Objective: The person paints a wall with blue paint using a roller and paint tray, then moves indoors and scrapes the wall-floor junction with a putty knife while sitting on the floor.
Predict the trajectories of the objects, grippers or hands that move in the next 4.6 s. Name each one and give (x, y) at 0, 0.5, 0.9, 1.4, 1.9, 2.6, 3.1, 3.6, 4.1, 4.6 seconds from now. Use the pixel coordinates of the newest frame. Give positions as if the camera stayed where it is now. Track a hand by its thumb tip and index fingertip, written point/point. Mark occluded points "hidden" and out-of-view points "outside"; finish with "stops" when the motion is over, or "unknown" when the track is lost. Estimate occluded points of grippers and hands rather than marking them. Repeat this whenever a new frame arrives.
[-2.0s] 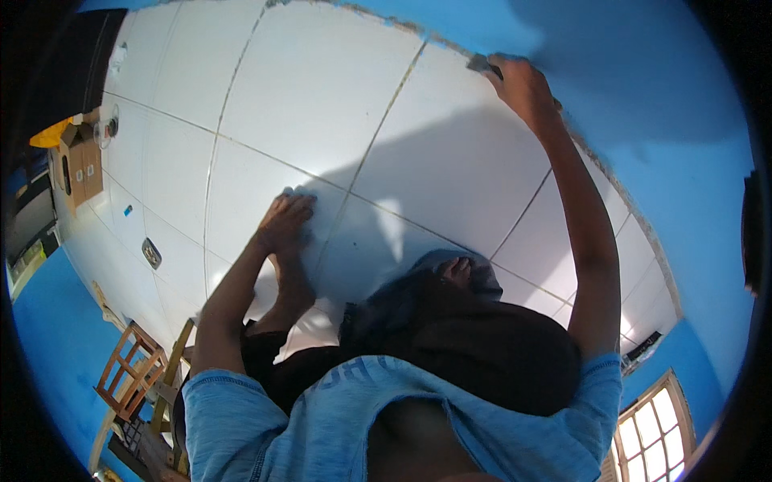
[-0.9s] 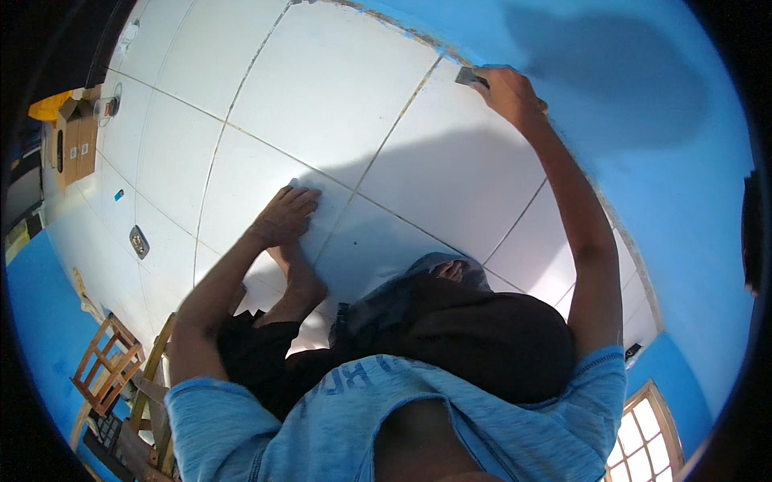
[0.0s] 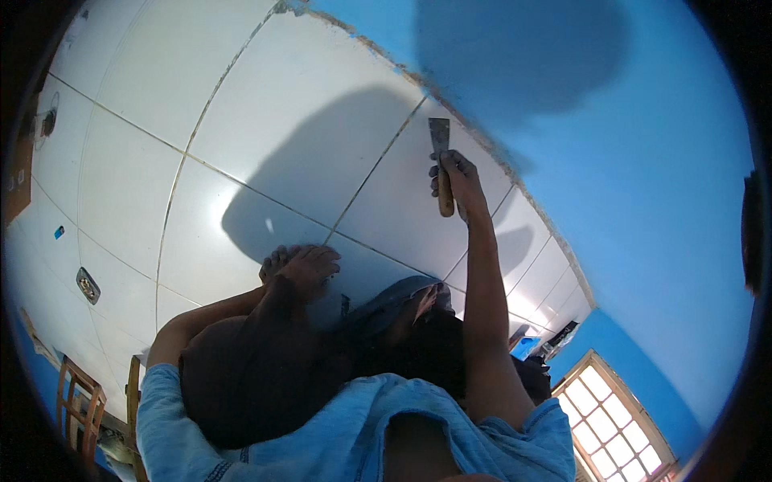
putty knife with wooden handle: (443, 163) (430, 142) (427, 130) (428, 124) (437, 108) (435, 117) (433, 113) (434, 103) (437, 103) (445, 130)
right hand: (438, 155)/(436, 153) (429, 151)/(430, 146) (425, 143)/(424, 130) (423, 140)/(426, 116) (434, 120)/(438, 118) (430, 120)/(436, 117) (428, 124)/(432, 112) (430, 121)/(433, 110) (432, 122)/(437, 116) (441, 131)/(444, 129)

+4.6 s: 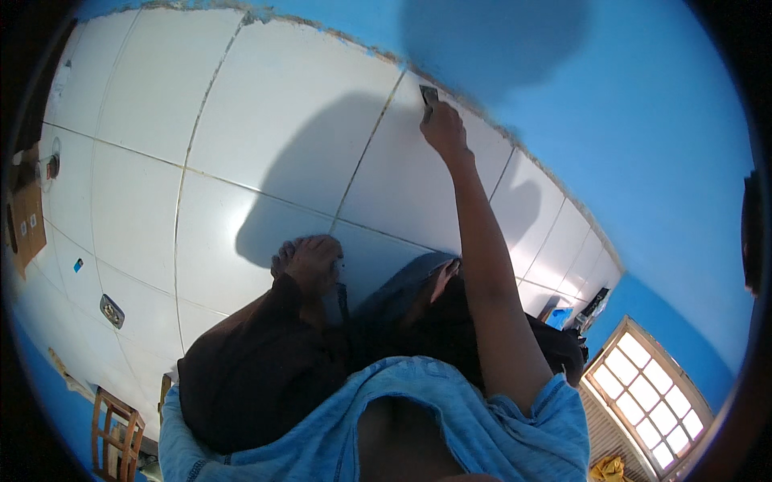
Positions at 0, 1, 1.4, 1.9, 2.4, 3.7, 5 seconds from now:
putty knife with wooden handle: (431, 105) (453, 131) (466, 121) (456, 142) (429, 139) (397, 70) (398, 73)
right hand: (426, 107)/(430, 105) (448, 131)/(454, 132) (457, 129)/(461, 128) (451, 145)/(452, 141) (429, 144)/(418, 130) (395, 77)/(383, 67) (386, 77)/(371, 68)

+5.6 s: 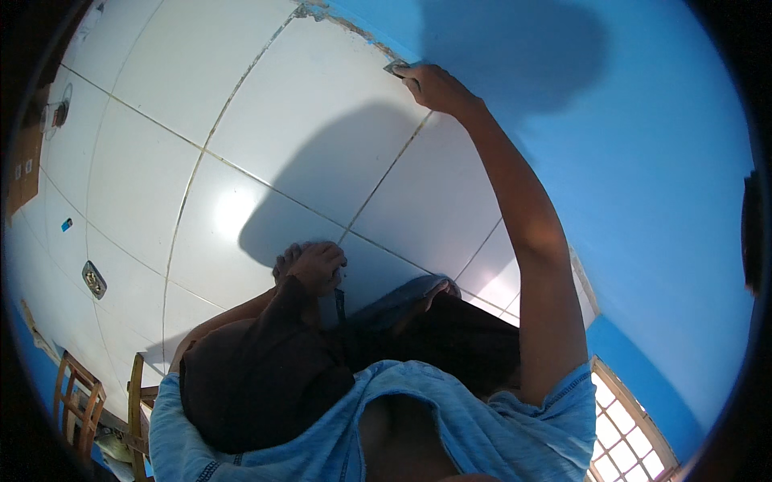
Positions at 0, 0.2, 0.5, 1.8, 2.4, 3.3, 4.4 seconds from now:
putty knife with wooden handle: (405, 75) (426, 88) (395, 66) (390, 53) (390, 55) (378, 46) (361, 41)
right hand: (411, 82)/(399, 71) (423, 92)/(411, 82) (401, 75)/(393, 70) (392, 59)/(379, 48) (389, 60)/(376, 49) (379, 51)/(365, 41) (355, 45)/(345, 34)

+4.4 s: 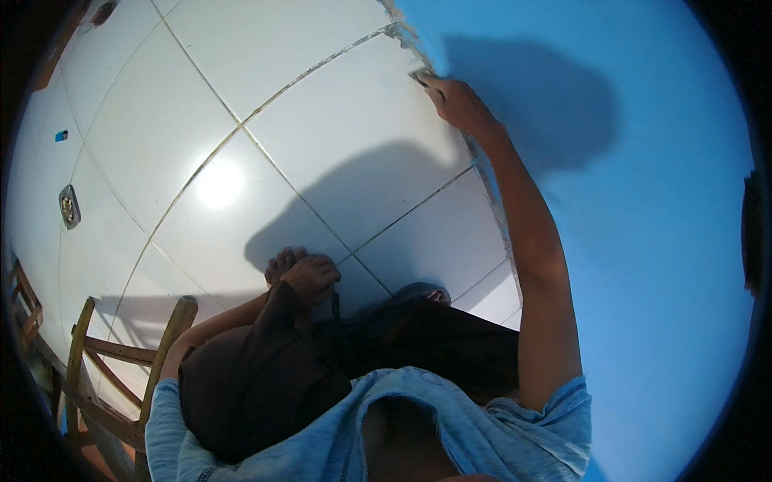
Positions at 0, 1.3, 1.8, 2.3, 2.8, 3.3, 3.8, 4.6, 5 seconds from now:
putty knife with wooden handle: (429, 83) (437, 137) (447, 159) (455, 169) (456, 186) (468, 170) (472, 178) (475, 183) (473, 173)
left hand: (325, 288)/(332, 280) (326, 285)/(331, 277) (325, 277)/(323, 265) (322, 277)/(328, 270) stops
right hand: (423, 84)/(417, 69) (438, 142)/(426, 128) (446, 166)/(437, 152) (453, 174)/(444, 158) (454, 194)/(452, 179) (463, 174)/(463, 159) (466, 180)/(469, 174) (469, 184)/(474, 171) (467, 183)/(469, 179)

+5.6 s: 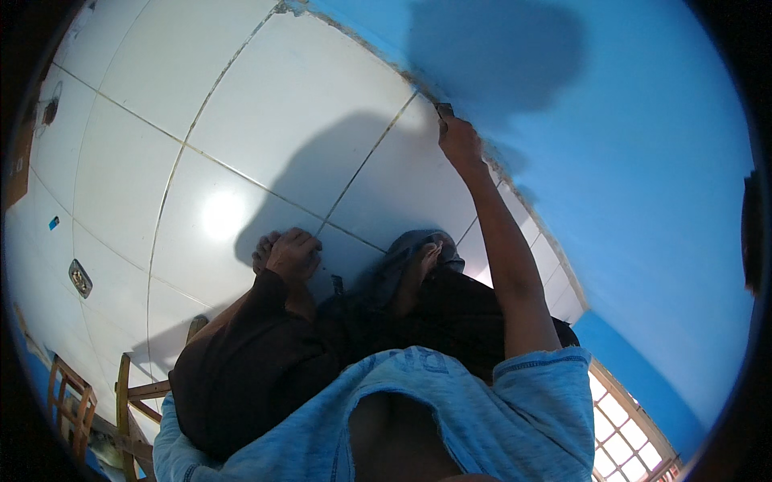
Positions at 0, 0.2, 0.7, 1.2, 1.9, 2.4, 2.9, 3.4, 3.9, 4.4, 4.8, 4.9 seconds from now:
putty knife with wooden handle: (445, 117) (444, 119) (430, 124) (420, 120) (421, 118) (407, 108) (416, 114) (413, 109) (411, 108) (419, 108) stops
right hand: (440, 124)/(443, 123) (441, 126)/(442, 112) (422, 127)/(431, 112) (413, 127)/(423, 110) (414, 122)/(424, 107) (400, 114)/(408, 99) (407, 117)/(417, 99) (407, 117)/(414, 99) (404, 113)/(411, 96) (413, 113)/(425, 94) stops

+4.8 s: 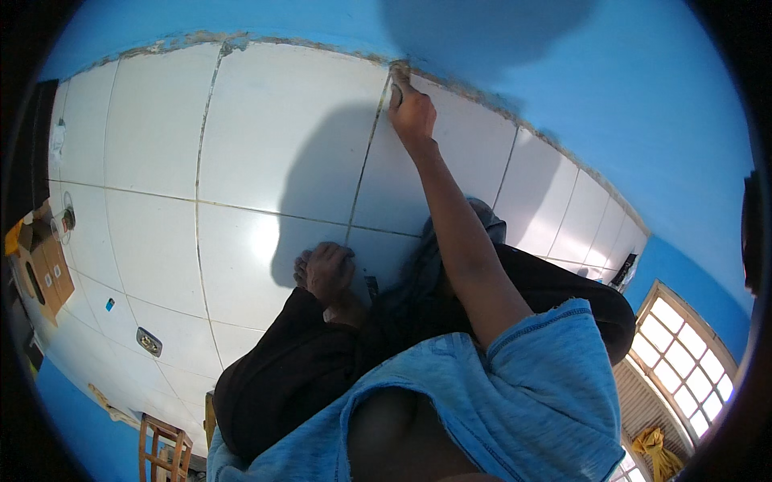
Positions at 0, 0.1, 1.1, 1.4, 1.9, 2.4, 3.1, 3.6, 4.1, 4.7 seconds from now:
putty knife with wooden handle: (399, 83) (403, 83) (412, 83) (395, 84) (365, 77) (370, 68) (365, 68) (374, 96) (281, 99) (239, 122)
right hand: (395, 92)/(397, 69) (398, 91)/(401, 69) (407, 89)/(409, 71) (386, 94)/(386, 73) (363, 89)/(360, 70) (359, 80)/(359, 61) (355, 90)/(366, 65) (362, 102)/(397, 73) (283, 108)/(278, 95) (247, 131)/(243, 124)

